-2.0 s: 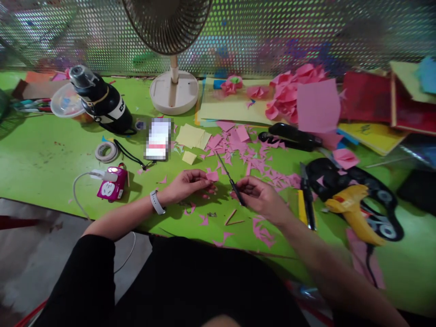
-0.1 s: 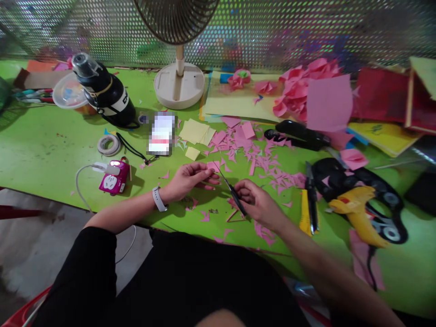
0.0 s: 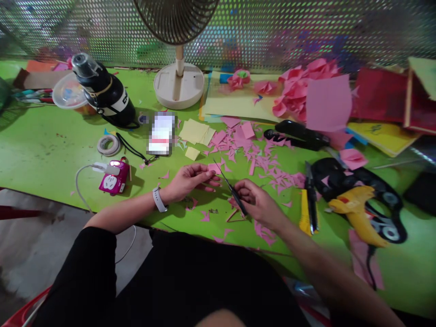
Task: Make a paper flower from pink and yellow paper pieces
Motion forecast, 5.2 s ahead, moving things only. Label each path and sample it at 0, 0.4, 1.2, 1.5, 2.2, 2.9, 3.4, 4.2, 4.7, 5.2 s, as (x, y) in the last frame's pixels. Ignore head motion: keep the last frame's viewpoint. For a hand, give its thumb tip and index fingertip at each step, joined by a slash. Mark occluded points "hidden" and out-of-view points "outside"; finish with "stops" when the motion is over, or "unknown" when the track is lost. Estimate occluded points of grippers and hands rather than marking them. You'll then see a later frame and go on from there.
black-handled scissors: (232, 190) (232, 190) (231, 189) (231, 190) (231, 191) (231, 191) (232, 191) (239, 175) (246, 174) (253, 171)
small pink paper piece: (214, 169) (214, 171) (214, 170) (214, 171) (214, 171) (215, 175) (215, 175) (215, 176) (212, 188) (214, 194)
left hand: (216, 174)/(215, 175) (217, 175)/(216, 178) (217, 175)/(214, 179) (217, 175)/(213, 179) (215, 172)/(213, 176) (216, 175)/(214, 178) (215, 174)/(213, 176) (213, 170)/(212, 173) (219, 186)/(217, 180) (192, 155)/(192, 155)
right hand: (225, 201)/(232, 195) (224, 201)/(232, 196) (226, 200)/(233, 199) (227, 200)/(232, 200) (227, 202)/(234, 201) (226, 203)/(235, 201) (229, 202)/(237, 203) (240, 184)/(246, 185) (247, 182)/(254, 179) (248, 179)/(257, 180)

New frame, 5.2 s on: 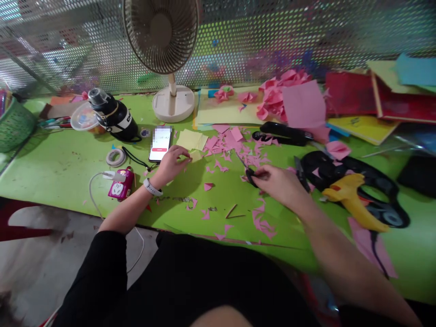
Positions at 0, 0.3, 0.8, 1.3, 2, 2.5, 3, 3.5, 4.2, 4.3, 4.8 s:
black-handled scissors: (247, 170) (238, 172) (232, 181) (229, 182) (229, 186) stops
small yellow paper piece: (195, 155) (215, 167) (223, 188) (218, 187) (207, 170) (207, 166) (208, 167) (209, 169) (209, 170) (210, 170) (211, 174)
left hand: (190, 160)/(189, 160) (209, 175)/(207, 173) (220, 189)/(215, 186) (220, 188)/(214, 186) (210, 172)/(207, 173) (208, 170)/(207, 172) (208, 170)/(205, 173) (210, 174)/(207, 176) stops
right hand: (243, 178)/(252, 179) (236, 181)/(241, 158) (229, 191)/(233, 163) (225, 193)/(227, 171) (229, 198)/(224, 185) (228, 199)/(225, 187) (226, 201)/(223, 190) (222, 201)/(220, 192) (221, 200)/(222, 198) stops

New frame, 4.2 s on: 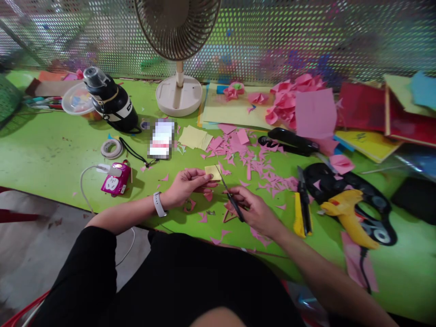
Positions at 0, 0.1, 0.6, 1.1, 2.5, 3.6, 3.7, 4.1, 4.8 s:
black-handled scissors: (230, 194) (230, 194) (230, 194) (231, 197) (232, 197) (244, 176) (244, 175) (242, 177) hidden
small pink paper piece: (208, 195) (208, 195) (208, 195) (208, 195) (208, 195) (208, 195) (208, 195) (208, 195) (207, 178)
small yellow paper piece: (213, 173) (213, 172) (215, 177) (215, 178) (215, 184) (210, 174) (210, 174) (206, 165) (204, 172)
left hand: (215, 177)/(209, 178) (214, 176)/(209, 178) (214, 179)/(211, 179) (214, 180)/(211, 179) (215, 182)/(212, 183) (200, 168)/(209, 164) (203, 175)/(210, 164) (204, 165)/(205, 160) (210, 173)/(208, 176)
right hand: (222, 205)/(222, 202) (222, 205)/(223, 204) (223, 207)/(224, 203) (224, 207)/(224, 202) (224, 210)/(227, 204) (246, 186)/(249, 179) (246, 186)/(248, 178) (234, 190)/(229, 182) (207, 175)/(208, 176)

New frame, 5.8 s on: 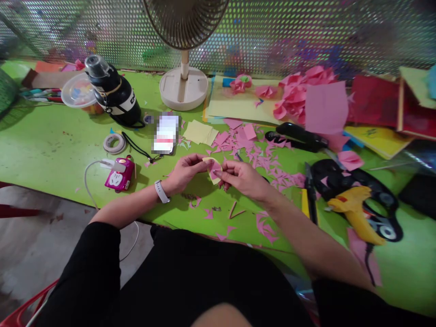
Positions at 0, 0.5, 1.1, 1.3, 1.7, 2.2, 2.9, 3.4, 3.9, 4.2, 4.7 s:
small pink paper piece: (215, 172) (216, 170) (217, 170) (218, 169) (219, 169) (218, 169) (217, 169) (216, 172) (216, 171) (215, 167) (211, 157)
small yellow paper piece: (211, 166) (214, 165) (215, 166) (215, 165) (216, 165) (216, 166) (216, 166) (216, 168) (217, 167) (217, 164) (216, 156)
left hand: (214, 163)/(211, 163) (213, 166)/(213, 154) (216, 165)/(212, 169) (216, 166)/(212, 168) (214, 169)/(213, 167) (215, 169)/(212, 171) (216, 168)/(211, 169) (214, 170)/(209, 172) (214, 172)/(209, 171) (213, 168)/(206, 169) (208, 159)/(202, 160)
right hand: (211, 173)/(215, 177) (215, 166)/(217, 173) (212, 171)/(217, 173) (214, 168)/(217, 171) (215, 168)/(218, 169) (214, 169)/(218, 170) (216, 169)/(218, 171) (215, 171)/(217, 173) (216, 172)/(217, 171) (220, 168)/(220, 169) (229, 172)/(223, 176)

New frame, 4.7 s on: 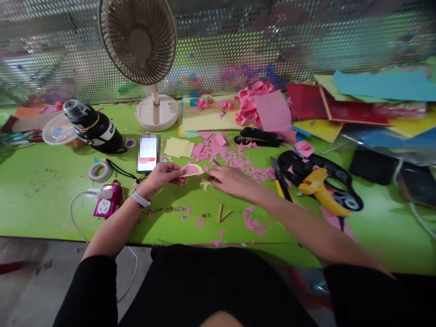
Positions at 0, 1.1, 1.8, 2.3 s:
small pink paper piece: (191, 170) (186, 163) (196, 177) (199, 187)
small yellow paper piece: (196, 168) (190, 161) (200, 176) (202, 189)
black stapler: (261, 137) (209, 202) (216, 186) (219, 185)
left hand: (189, 172)/(185, 174) (183, 165)/(179, 168) (194, 179)/(192, 182) (203, 187)/(199, 190)
right hand: (212, 180)/(208, 185) (214, 206)/(204, 199) (220, 187)/(211, 179) (216, 190)/(211, 175)

